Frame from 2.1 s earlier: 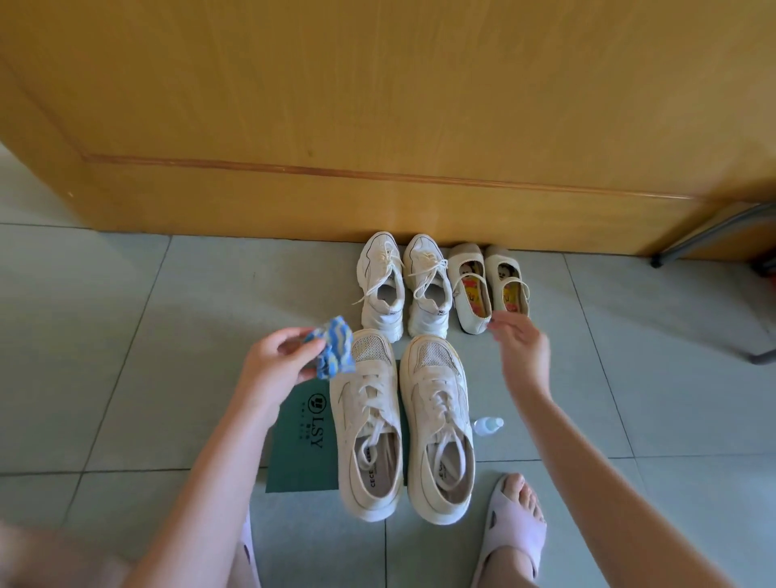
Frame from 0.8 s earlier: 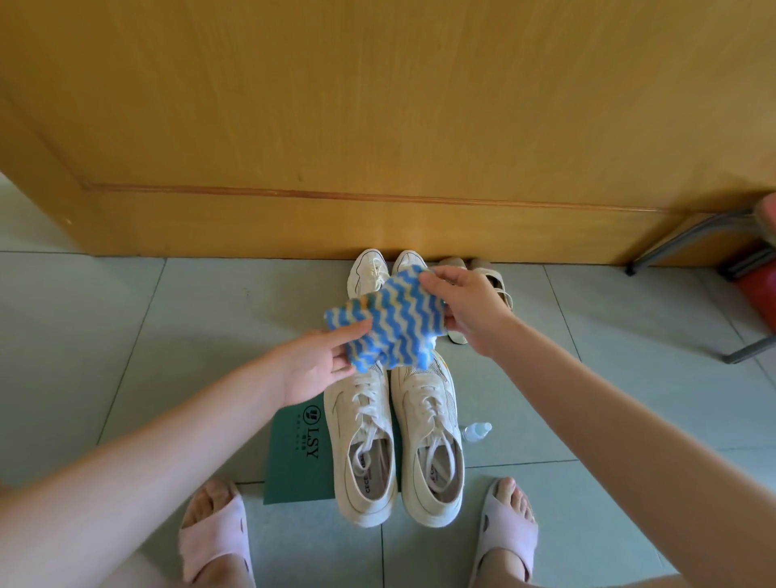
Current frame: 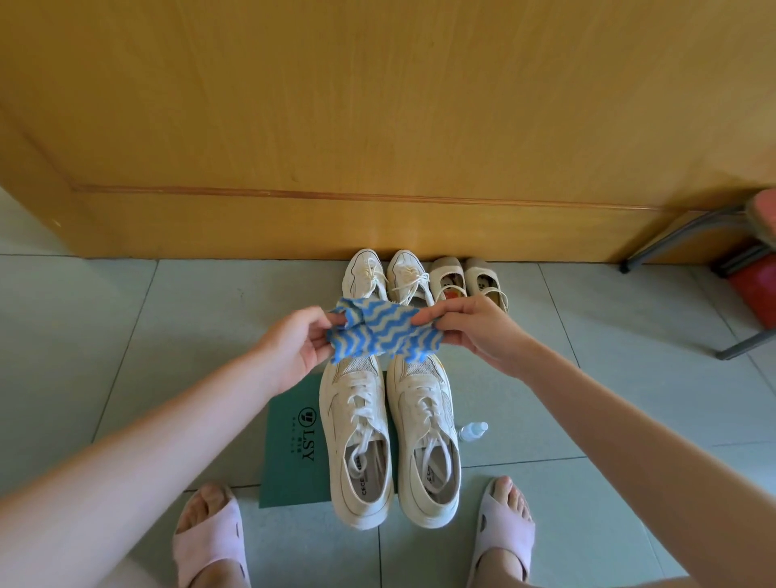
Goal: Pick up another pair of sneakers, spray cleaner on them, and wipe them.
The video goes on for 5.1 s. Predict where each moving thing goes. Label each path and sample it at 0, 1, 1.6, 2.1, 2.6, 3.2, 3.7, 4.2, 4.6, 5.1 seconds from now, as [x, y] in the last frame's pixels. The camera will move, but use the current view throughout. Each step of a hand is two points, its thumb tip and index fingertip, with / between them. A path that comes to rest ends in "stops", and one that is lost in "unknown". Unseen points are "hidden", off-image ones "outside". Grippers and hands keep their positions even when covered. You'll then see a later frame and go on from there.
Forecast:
blue wavy-striped cleaning cloth: [383, 330] [380, 354] [385, 352] [392, 337] [396, 343] [390, 325] [387, 342] [418, 338] [436, 332] [424, 341]
left hand: [333, 324]/[347, 319] [377, 335]/[385, 327] [378, 337]/[376, 329] [365, 298]/[378, 316] [386, 338]/[388, 318] [369, 310]/[373, 330] [388, 318]/[390, 326] [412, 314]/[390, 313] [446, 401]/[404, 377] [448, 430]/[417, 403]
right hand: [438, 324]/[416, 326] [422, 333]/[395, 302] [406, 326]/[408, 323] [385, 313]/[377, 305] [393, 322]/[398, 304] [404, 323]/[406, 310] [395, 338]/[394, 334] [416, 330]/[414, 327] [433, 325]/[432, 307] [422, 341]/[423, 334]

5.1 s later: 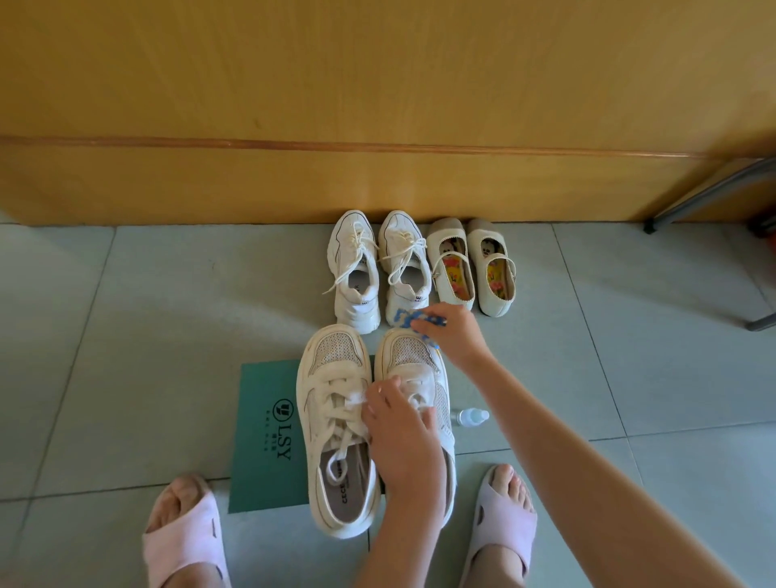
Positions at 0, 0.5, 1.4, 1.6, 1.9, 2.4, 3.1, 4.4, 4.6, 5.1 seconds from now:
blue wavy-striped cleaning cloth: [417, 323] [447, 349] [386, 331] [387, 331] [405, 323] [439, 338] [471, 394] [473, 328] [445, 331] [464, 399]
left hand: [443, 427]/[407, 397] [432, 418]/[402, 392] [431, 420]/[404, 395] [424, 414]/[400, 391] [425, 414]/[401, 390] [427, 417]/[404, 392] [426, 409]/[402, 385] [428, 414]/[402, 390] [428, 413]/[402, 389] [426, 408]/[402, 385]
right hand: [414, 323]/[416, 314] [445, 352]/[444, 350] [385, 330]/[380, 320] [390, 325]/[384, 318] [409, 316]/[404, 314] [440, 336]/[439, 341] [469, 389]/[466, 384] [469, 325]/[480, 314] [446, 330]/[446, 307] [461, 403]/[458, 396]

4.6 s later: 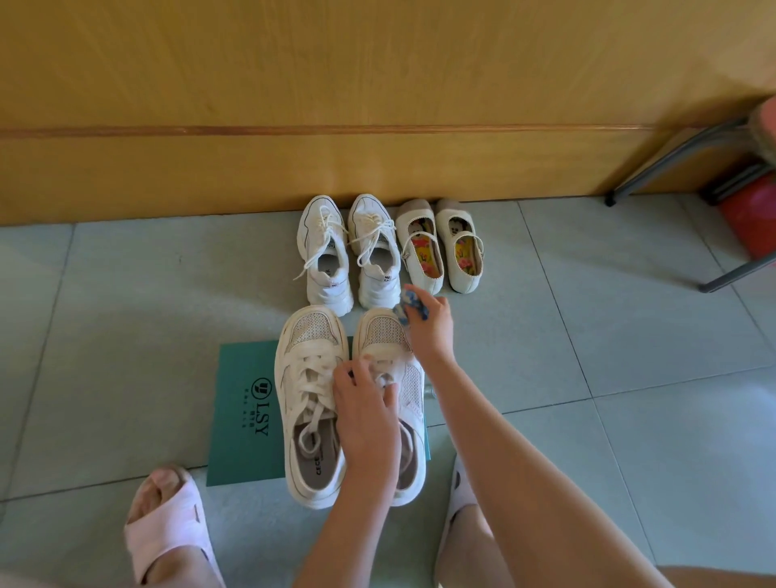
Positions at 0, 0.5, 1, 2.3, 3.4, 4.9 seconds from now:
blue wavy-striped cleaning cloth: [412, 306] [433, 369] [426, 341] [429, 464] [354, 352] [390, 310]
white mesh-toe sneaker (right foot): [392, 402] [391, 404] [391, 405] [388, 407] [385, 422] [410, 405]
left hand: [397, 384]/[371, 363] [395, 379]/[371, 359] [417, 395]/[365, 354] [401, 392]/[363, 351] [351, 345]/[352, 334] [391, 306]/[386, 304]
right hand: [413, 305]/[412, 283] [431, 373]/[428, 367] [420, 345]/[421, 328] [422, 473]/[418, 456] [351, 341]/[352, 337] [401, 386]/[427, 338]

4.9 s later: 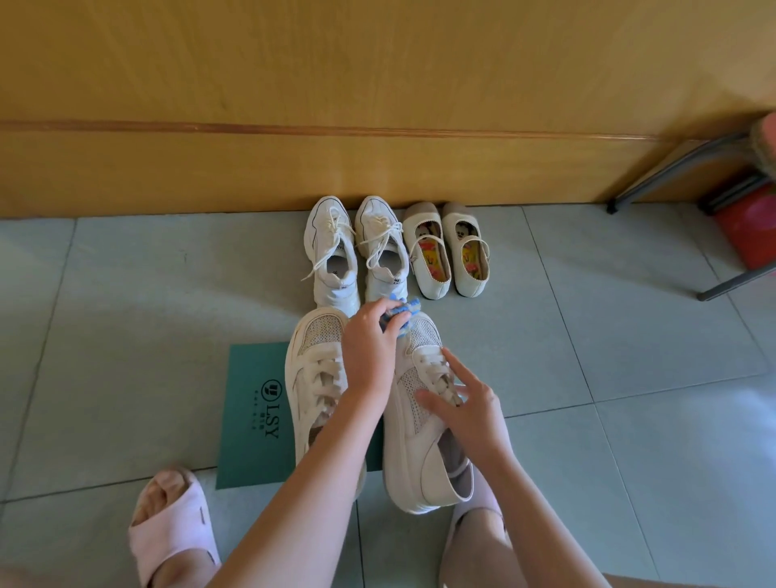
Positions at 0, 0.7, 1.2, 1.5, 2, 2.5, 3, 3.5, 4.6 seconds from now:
blue wavy-striped cleaning cloth: [404, 314] [400, 374] [408, 325] [403, 351] [411, 389] [423, 289] [406, 299] [398, 338] [424, 311]
left hand: [405, 310]/[400, 308] [400, 368]/[392, 355] [410, 317]/[400, 306] [403, 349]/[393, 338] [409, 382]/[400, 370] [425, 281]/[416, 276] [418, 302]/[408, 290] [405, 341]/[396, 330] [422, 310]/[420, 296]

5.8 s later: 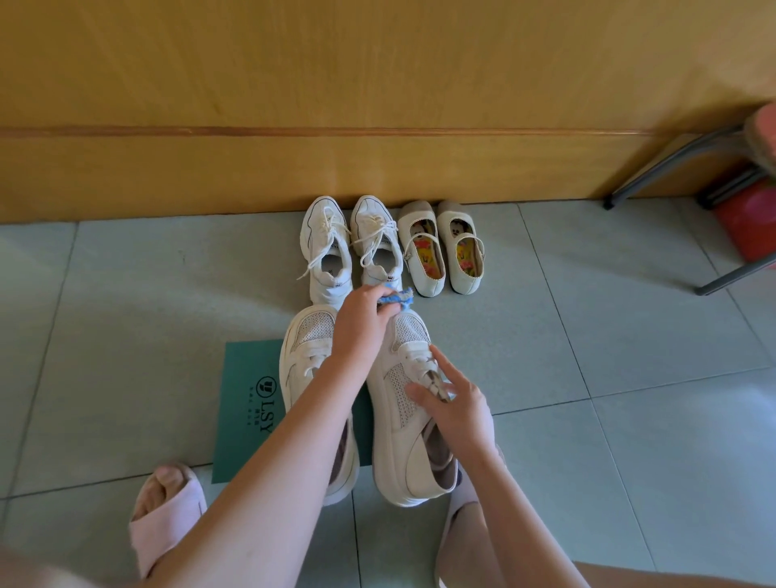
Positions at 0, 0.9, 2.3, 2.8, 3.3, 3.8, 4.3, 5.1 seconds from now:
blue wavy-striped cleaning cloth: [395, 298] [387, 385] [402, 483] [372, 471] [327, 401] [376, 361] [369, 368] [330, 309]
white mesh-toe sneaker (right foot): [410, 405] [409, 404] [402, 402] [391, 403] stops
white mesh-toe sneaker (left foot): [318, 401] [318, 401] [318, 401] [318, 401] [318, 401] [318, 401] [317, 404] [293, 407]
left hand: [399, 301]/[393, 286] [394, 395]/[391, 383] [414, 488]/[404, 467] [383, 471]/[378, 459] [308, 387]/[295, 388] [315, 386]/[280, 372] [355, 404]/[291, 382] [305, 416]/[266, 390]
right hand: [408, 381]/[431, 340] [410, 383]/[431, 343] [401, 382]/[423, 340] [386, 384]/[411, 342] [335, 378]/[327, 367] [381, 351]/[382, 342] [376, 357]/[375, 349] [332, 296]/[322, 290]

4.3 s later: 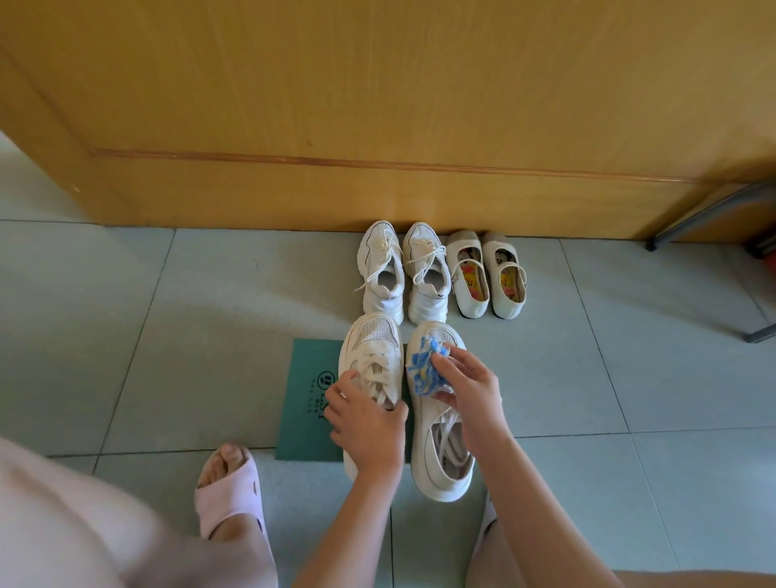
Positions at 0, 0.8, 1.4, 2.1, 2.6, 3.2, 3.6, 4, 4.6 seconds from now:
blue wavy-striped cleaning cloth: [427, 366] [390, 315] [355, 310] [384, 312] [346, 315] [383, 322] [384, 346] [385, 400] [355, 293]
white mesh-toe sneaker (left foot): [370, 400] [347, 399] stops
left hand: [408, 400]/[354, 374] [363, 405]/[333, 378] [359, 386]/[331, 376] [362, 385]/[334, 375] [353, 377]/[330, 372] stops
right hand: [434, 356]/[433, 350] [394, 303]/[384, 297] [351, 307]/[358, 315] [382, 302]/[386, 319] [346, 309]/[349, 322] [379, 321]/[378, 330] [386, 351]/[382, 363] [387, 376]/[386, 396] [367, 279]/[362, 275]

